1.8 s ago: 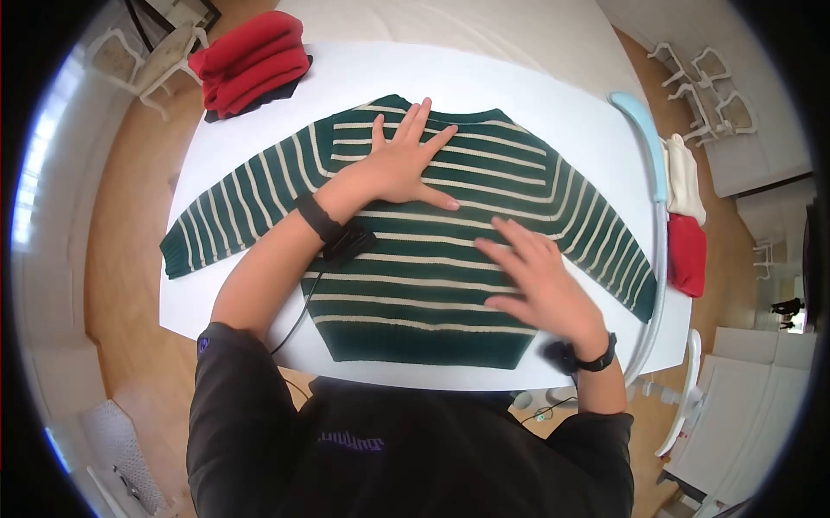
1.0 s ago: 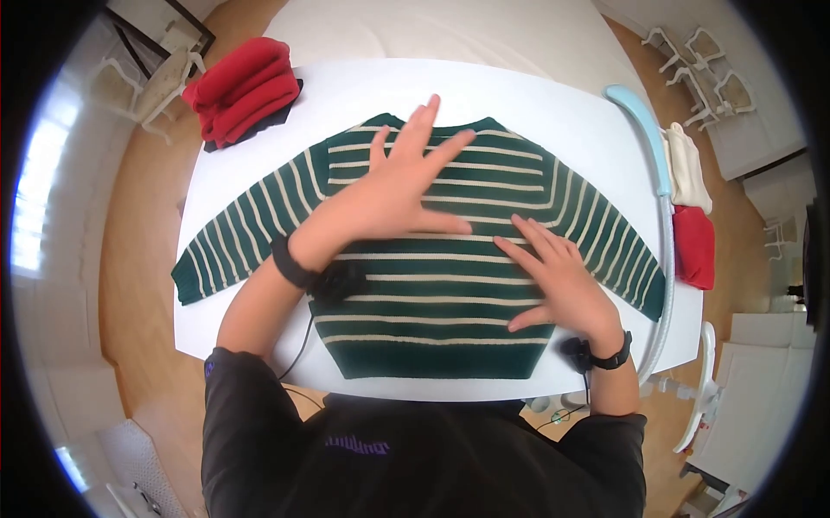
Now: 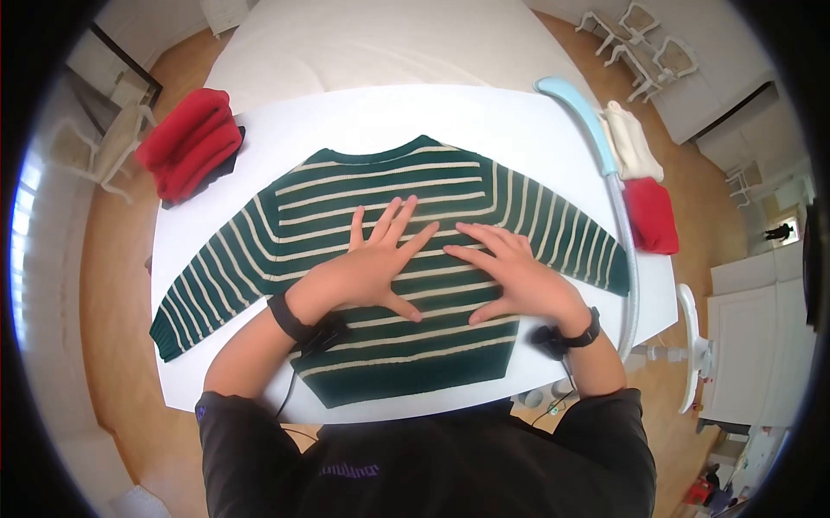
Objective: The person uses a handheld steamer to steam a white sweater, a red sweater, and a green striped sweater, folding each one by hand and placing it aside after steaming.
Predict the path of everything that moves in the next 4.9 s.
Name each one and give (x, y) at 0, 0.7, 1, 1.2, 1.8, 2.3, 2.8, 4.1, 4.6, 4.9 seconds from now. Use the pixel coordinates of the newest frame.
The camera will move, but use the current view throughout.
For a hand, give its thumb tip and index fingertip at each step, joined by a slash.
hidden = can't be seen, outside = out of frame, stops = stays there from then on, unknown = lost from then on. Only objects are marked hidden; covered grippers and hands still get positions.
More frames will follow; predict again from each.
light blue handheld steamer: (585, 110) (576, 101) (575, 90) (589, 93) (502, 311) (408, 166) (439, 309) (429, 355) (246, 340) (235, 324)
left hand: (414, 327)/(436, 227) (448, 419)/(482, 365) (448, 425)/(484, 369) (449, 434)/(487, 379) (449, 442)/(487, 387) (448, 437)/(487, 393) (444, 431)/(494, 391) (465, 404)/(495, 371) unknown
right hand: (473, 325)/(450, 251) (583, 129)/(597, 114) (588, 120)/(598, 104) (612, 144)/(613, 111) (551, 366)/(549, 298) (467, 210)/(457, 149) (521, 362)/(492, 286) (519, 390)/(466, 334) (340, 338)/(265, 294) (326, 320)/(255, 276)

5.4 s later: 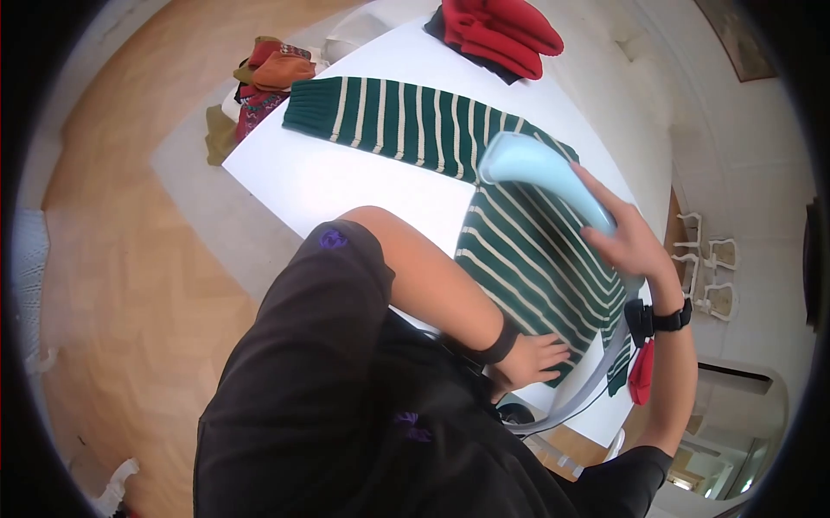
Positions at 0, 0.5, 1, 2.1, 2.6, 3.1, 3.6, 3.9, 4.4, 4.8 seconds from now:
light blue handheld steamer: (550, 170) (445, 120) (505, 145) (636, 262) (648, 357) (655, 305) (658, 356) (643, 368) (654, 353) (655, 381)
right hand: (592, 234)/(574, 165) (492, 177)/(457, 101) (535, 204)/(512, 122) (628, 289)/(639, 245) (633, 396)/(653, 355) (644, 331)/(657, 296) (639, 394)/(661, 360) (626, 400)/(647, 371) (639, 372)/(657, 352) (633, 410)/(656, 388)

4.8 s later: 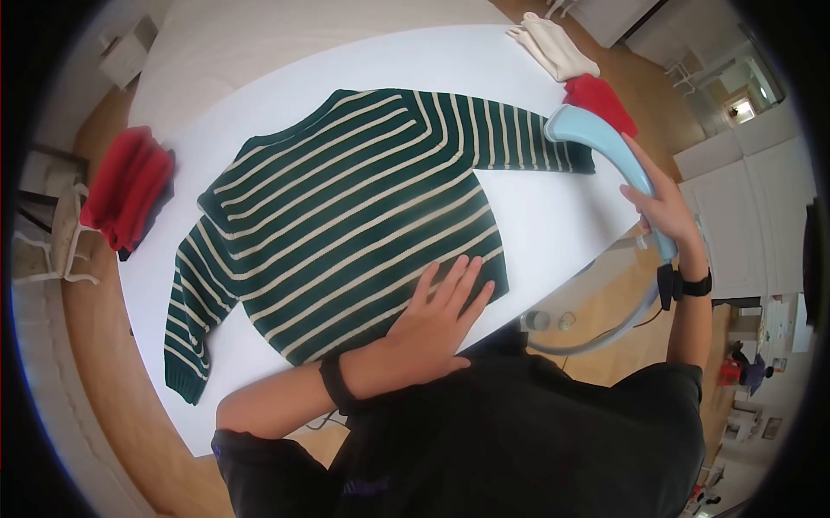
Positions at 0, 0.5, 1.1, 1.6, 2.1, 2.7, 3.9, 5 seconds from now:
light blue handheld steamer: (607, 140) (571, 128) outside (485, 16) (498, 24) stops
green striped sweater: (357, 218) (357, 218) (357, 218) (357, 218) (357, 218) (357, 218) (341, 240) (357, 231)
left hand: (466, 359)/(488, 285) (467, 360)/(489, 285) (465, 362)/(489, 286) (462, 363)/(487, 287) (409, 300)/(403, 214) (197, 318)/(172, 278) (100, 341)/(76, 318) (311, 239)/(274, 176)
right hand: (625, 190)/(621, 137) (587, 175)/(588, 124) (517, 20)/(524, 7) (498, 31)/(506, 22) (481, 67)/(490, 37) (470, 172)/(460, 113) (478, 156)/(458, 121) (538, 117)/(535, 97)

